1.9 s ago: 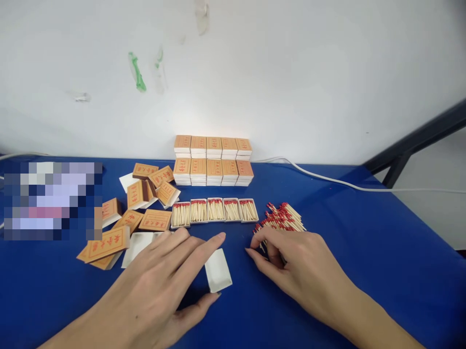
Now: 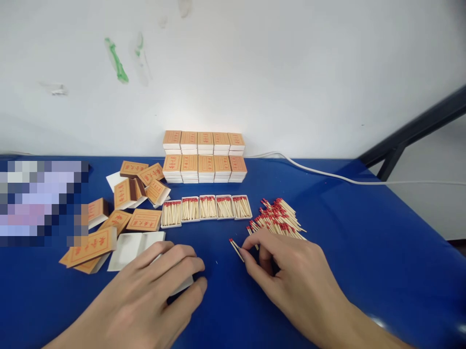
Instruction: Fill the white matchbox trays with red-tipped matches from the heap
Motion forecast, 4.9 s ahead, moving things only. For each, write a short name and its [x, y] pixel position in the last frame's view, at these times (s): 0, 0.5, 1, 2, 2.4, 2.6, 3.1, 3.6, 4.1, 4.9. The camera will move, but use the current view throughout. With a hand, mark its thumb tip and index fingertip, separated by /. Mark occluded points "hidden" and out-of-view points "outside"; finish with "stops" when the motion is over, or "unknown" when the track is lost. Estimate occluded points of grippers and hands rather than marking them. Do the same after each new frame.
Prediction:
red-tipped match: hidden hidden [249, 234] [239, 250] [239, 250] [239, 250] [239, 250] hidden hidden hidden
red-tipped match: hidden hidden hidden [251, 234] [241, 244] [242, 250] [242, 250] [242, 250] [242, 250] hidden
red-tipped match: hidden hidden hidden hidden hidden hidden [249, 241] [244, 252] stops
left hand: [191, 285]/[206, 288] [187, 289]/[208, 290] [199, 290]/[207, 290] [200, 292]/[210, 288] [194, 290]/[207, 285] [192, 287]/[208, 281] [189, 285]/[206, 279] [193, 288]/[206, 279] [195, 292]/[205, 279] [199, 289]/[209, 278]
right hand: [244, 245]/[247, 258] [259, 233]/[258, 239] [259, 236]/[256, 242] [258, 234]/[258, 241] [250, 241]/[250, 253] [263, 230]/[262, 238] [257, 240]/[257, 247] [261, 231]/[259, 237] [252, 242]/[252, 250] [278, 234]/[271, 242]

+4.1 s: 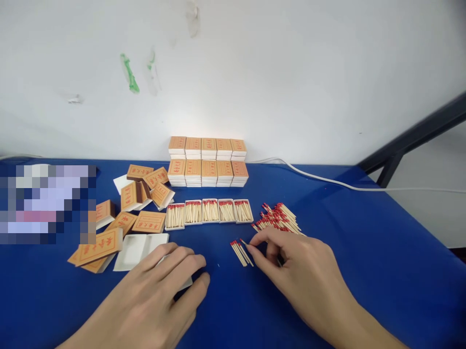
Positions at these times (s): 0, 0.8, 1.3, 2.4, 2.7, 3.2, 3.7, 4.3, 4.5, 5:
red-tipped match: hidden [265, 242] [254, 247] [250, 249] [251, 250] [250, 246] [249, 248] [249, 248] hidden hidden
red-tipped match: hidden hidden hidden hidden hidden hidden [255, 235] [256, 235] [246, 250] [249, 255]
right hand: [253, 245]/[254, 253] [279, 238]/[272, 245] [264, 241]/[262, 251] [267, 260]/[263, 266] [268, 261]/[266, 270] [264, 254]/[262, 262] [261, 236]/[262, 242] [265, 240]/[261, 247] [257, 249]/[255, 258] [267, 234]/[263, 239]

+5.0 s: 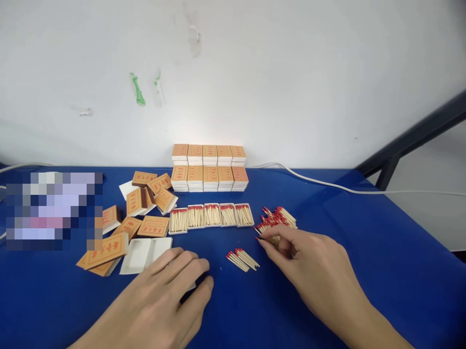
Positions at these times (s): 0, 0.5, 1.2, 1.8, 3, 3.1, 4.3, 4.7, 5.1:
red-tipped match: hidden hidden hidden hidden hidden hidden hidden [264, 245] [250, 257]
left hand: [206, 301]/[213, 286] [230, 323]/[233, 292] [240, 333]/[236, 279] [237, 331]/[231, 279] [237, 330]/[229, 279] [237, 330]/[229, 279] [235, 328]/[230, 283] stops
right hand: [268, 238]/[264, 242] [265, 241]/[264, 249] [256, 244]/[255, 255] [258, 240]/[258, 249] [275, 242]/[275, 247] [275, 242]/[274, 247] [267, 243]/[268, 251] [274, 249]/[278, 259] [258, 259]/[259, 269]

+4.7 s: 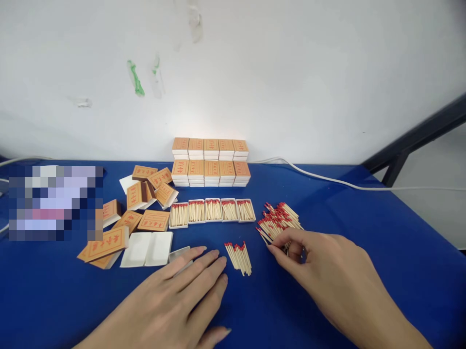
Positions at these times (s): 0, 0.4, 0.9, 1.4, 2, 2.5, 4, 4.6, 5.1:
red-tipped match: [265, 240] [250, 252] [248, 254] [248, 254] [248, 254] hidden hidden hidden hidden
red-tipped match: hidden hidden hidden [262, 232] [261, 235] [249, 252] [252, 252] [252, 252] hidden
red-tipped match: hidden hidden hidden hidden hidden hidden [263, 235] [250, 234] [250, 234]
right hand: [274, 245]/[279, 254] [258, 254]/[259, 264] [272, 230]/[268, 237] [274, 233]/[270, 237] [272, 235]/[269, 240] [257, 245]/[256, 253] [279, 241]/[276, 245] [256, 246]/[259, 256] [264, 254]/[266, 262]

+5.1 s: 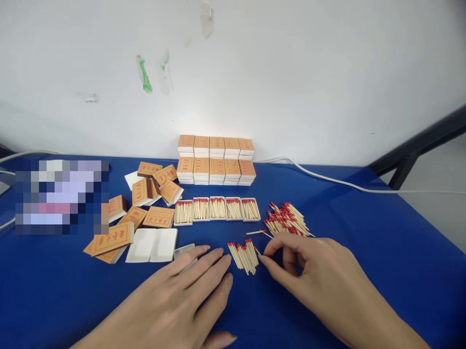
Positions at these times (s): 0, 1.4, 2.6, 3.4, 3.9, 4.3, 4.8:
red-tipped match: [255, 233] [261, 245] hidden hidden hidden hidden hidden
red-tipped match: hidden hidden hidden hidden [260, 239] [252, 254] [252, 254]
left hand: [244, 327]/[237, 276] [242, 332]/[235, 279] [239, 333]/[239, 276] [235, 334]/[237, 282] [231, 310]/[231, 278] [228, 304]/[229, 283] [230, 308]/[226, 289]
right hand: [269, 253]/[271, 261] [262, 240]/[262, 245] [256, 243]/[250, 243] [263, 241]/[247, 231] [268, 236]/[268, 243] [262, 238]/[261, 249] [279, 235]/[293, 249]

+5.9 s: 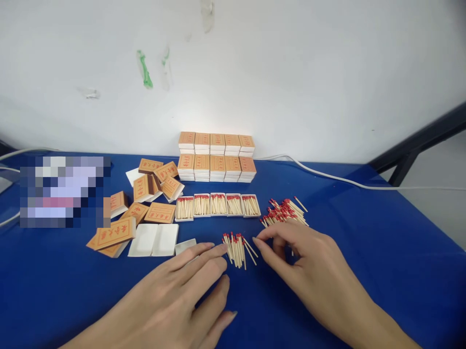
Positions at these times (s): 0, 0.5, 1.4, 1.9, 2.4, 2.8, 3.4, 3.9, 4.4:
red-tipped match: hidden [263, 228] [255, 250] [255, 250] [255, 250] hidden hidden hidden hidden
red-tipped match: hidden hidden hidden [263, 225] [253, 239] [250, 245] stops
red-tipped match: hidden hidden hidden hidden hidden hidden hidden [272, 225] [261, 231]
right hand: [260, 239]/[260, 246] [273, 226]/[274, 234] [271, 228]/[270, 235] [266, 231]/[267, 233] [258, 239]/[261, 249] [276, 224]/[277, 233] [280, 226]/[279, 236] [286, 228]/[280, 233] [277, 234]/[276, 245]

